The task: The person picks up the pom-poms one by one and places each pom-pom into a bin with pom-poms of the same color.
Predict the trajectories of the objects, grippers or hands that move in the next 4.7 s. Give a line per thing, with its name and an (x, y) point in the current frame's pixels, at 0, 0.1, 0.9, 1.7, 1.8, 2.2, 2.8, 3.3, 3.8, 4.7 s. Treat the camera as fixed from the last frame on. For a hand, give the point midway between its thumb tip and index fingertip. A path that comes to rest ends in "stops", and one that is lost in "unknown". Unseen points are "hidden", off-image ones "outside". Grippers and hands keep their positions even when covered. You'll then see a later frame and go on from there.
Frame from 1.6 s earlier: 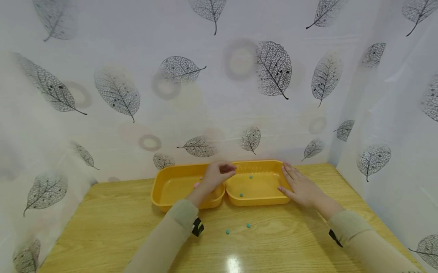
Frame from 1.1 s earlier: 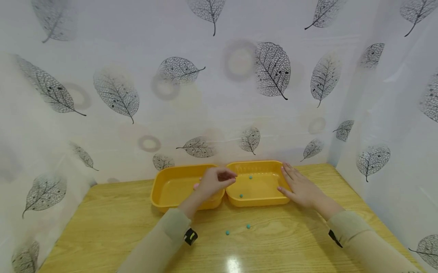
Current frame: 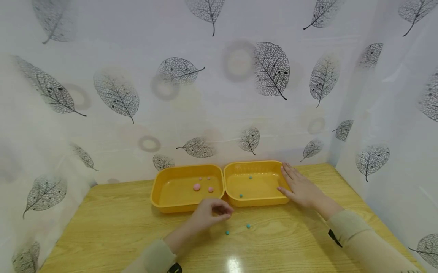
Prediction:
small teal pom-pom: (227, 232) (227, 232) (227, 232) (228, 232) (227, 233) (228, 233) (228, 232) (230, 228) (235, 214) (238, 184)
left hand: (232, 215) (231, 217) (228, 233) (229, 235) (229, 235) (230, 235) (230, 235) (232, 229) (236, 214) (239, 184)

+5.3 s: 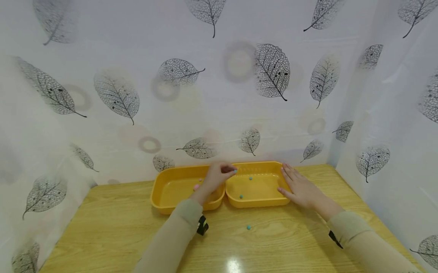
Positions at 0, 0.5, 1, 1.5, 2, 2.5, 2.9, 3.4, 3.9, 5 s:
small teal pom-pom: (235, 171) (235, 171) (238, 189) stops
left hand: (236, 172) (236, 171) (236, 171) (237, 172) (241, 182) (245, 200) (248, 212) (249, 219) (249, 225) (250, 230)

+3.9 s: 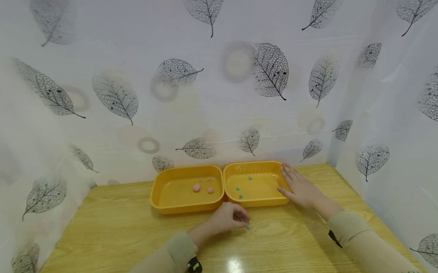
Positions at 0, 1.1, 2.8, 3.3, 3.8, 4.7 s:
small teal pom-pom: (248, 227) (249, 228) (252, 223) (256, 215) (255, 200) (250, 178)
left hand: (249, 224) (249, 230) (254, 224) (258, 216) (256, 200) (250, 178)

